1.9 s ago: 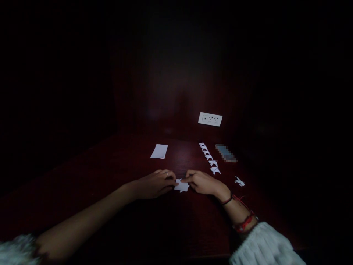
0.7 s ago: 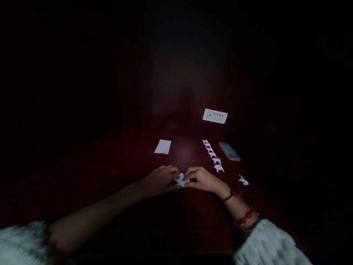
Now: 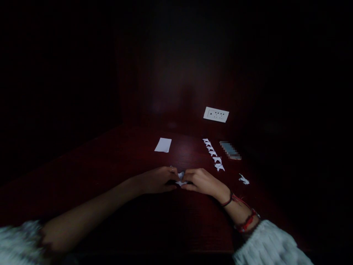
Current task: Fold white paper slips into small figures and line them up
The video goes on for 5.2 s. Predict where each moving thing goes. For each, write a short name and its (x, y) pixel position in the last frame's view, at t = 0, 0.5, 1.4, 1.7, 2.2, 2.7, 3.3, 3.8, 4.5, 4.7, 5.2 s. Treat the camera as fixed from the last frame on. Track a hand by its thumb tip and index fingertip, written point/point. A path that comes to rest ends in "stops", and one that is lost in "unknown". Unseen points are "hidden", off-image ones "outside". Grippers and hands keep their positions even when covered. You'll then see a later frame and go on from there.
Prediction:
left hand: (177, 187)/(184, 185) (174, 191)/(182, 184) (173, 188)/(184, 186) (171, 190)/(183, 185) (171, 186)/(185, 186) (167, 183)/(183, 184) (167, 181)/(181, 184) (168, 179)/(180, 183) (171, 179)/(183, 180) stops
right hand: (185, 187)/(183, 184) (186, 180)/(184, 184) (187, 181)/(186, 182) (186, 184)/(185, 182) (184, 182)/(182, 181) (192, 186)/(188, 190) (193, 184)/(183, 186) (193, 182)/(184, 182) (189, 186)/(184, 179) (189, 187)/(184, 179) (187, 182)/(185, 181)

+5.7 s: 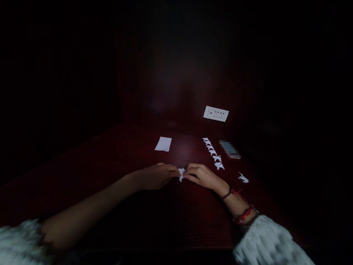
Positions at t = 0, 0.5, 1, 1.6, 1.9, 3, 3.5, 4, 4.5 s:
right hand: (188, 178)/(184, 177) (186, 173)/(185, 175) (186, 173)/(186, 173) (190, 176)/(182, 178) (192, 177)/(182, 179) (186, 170)/(185, 169) (186, 171)/(183, 169) (188, 174)/(183, 175) (190, 177)/(185, 178)

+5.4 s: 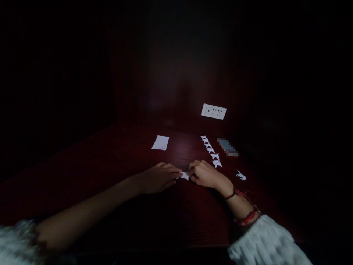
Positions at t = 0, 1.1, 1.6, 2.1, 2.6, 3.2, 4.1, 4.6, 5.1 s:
left hand: (176, 182)/(185, 175) (173, 161)/(174, 164) (174, 167)/(177, 168) (175, 181)/(182, 180) (168, 178)/(182, 181) (169, 178)/(179, 181) (172, 181)/(180, 180) (173, 181)/(183, 179) (174, 170)/(180, 167)
right hand: (192, 178)/(189, 178) (180, 173)/(187, 155) (186, 174)/(181, 164) (186, 176)/(181, 174) (189, 181)/(181, 182) (192, 177)/(184, 179) (191, 177)/(183, 176) (185, 180)/(181, 165) (193, 181)/(186, 164)

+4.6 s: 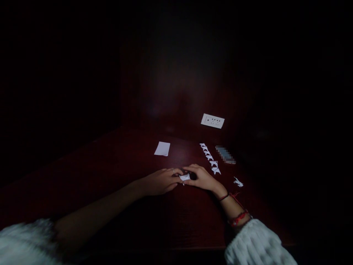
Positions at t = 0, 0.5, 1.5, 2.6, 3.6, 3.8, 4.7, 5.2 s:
folded white paper star: (185, 178) (189, 180) (219, 180) (222, 181) stops
white rectangular paper slip: (162, 149) (162, 149) (162, 149) (162, 149) (161, 148) (161, 148) (164, 147) (169, 179)
left hand: (176, 185)/(185, 183) (176, 175)/(182, 172) (204, 177)/(206, 176) (143, 153)/(146, 151) (144, 155)/(148, 153) (145, 155)/(148, 153) (147, 153)/(150, 149) (167, 166)/(170, 164)
right hand: (186, 184)/(182, 170) (194, 186)/(188, 169) (223, 183)/(220, 177) (175, 167)/(175, 162) (165, 155)/(162, 153) (166, 155)/(163, 155) (173, 148)/(170, 147) (188, 170)/(189, 168)

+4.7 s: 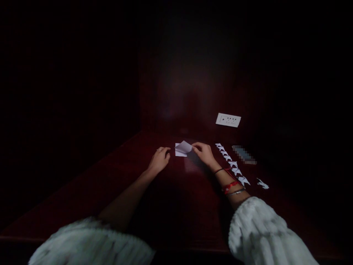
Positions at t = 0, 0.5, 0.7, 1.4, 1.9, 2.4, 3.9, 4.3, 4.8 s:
white rectangular paper slip: (184, 147) (192, 178) (190, 184) (191, 179) (193, 174) (195, 173) (206, 177) (206, 180) (206, 182)
left hand: (170, 154)/(172, 150) (190, 166)/(193, 164) (196, 176)/(198, 171) (194, 183)/(197, 172) (192, 178)/(194, 169) (193, 175)/(197, 166) (195, 178)/(199, 175) stops
right hand: (194, 148)/(191, 148) (210, 170)/(211, 168) (208, 175)/(206, 166) (206, 179)/(202, 173) (206, 179)/(207, 176) (206, 177)/(202, 169) (211, 173)/(205, 166) (214, 175)/(203, 170) (213, 176)/(202, 177)

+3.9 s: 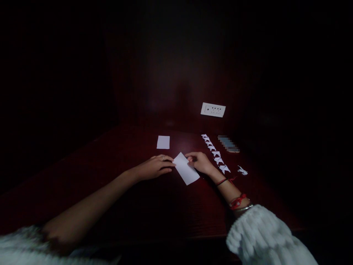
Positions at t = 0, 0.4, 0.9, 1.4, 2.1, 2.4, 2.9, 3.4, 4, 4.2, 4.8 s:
white rectangular paper slip: (186, 169) (186, 171) (186, 173) (185, 174) (183, 176) stops
right hand: (190, 164)/(184, 157) (192, 165)/(180, 161) (192, 166)/(179, 168) (185, 165)/(177, 162) (183, 169)/(177, 168) (180, 168)/(177, 167) (180, 169)/(178, 169) (181, 169)/(177, 168) (180, 170)/(177, 169) (180, 170)/(177, 169) (184, 170)/(177, 169)

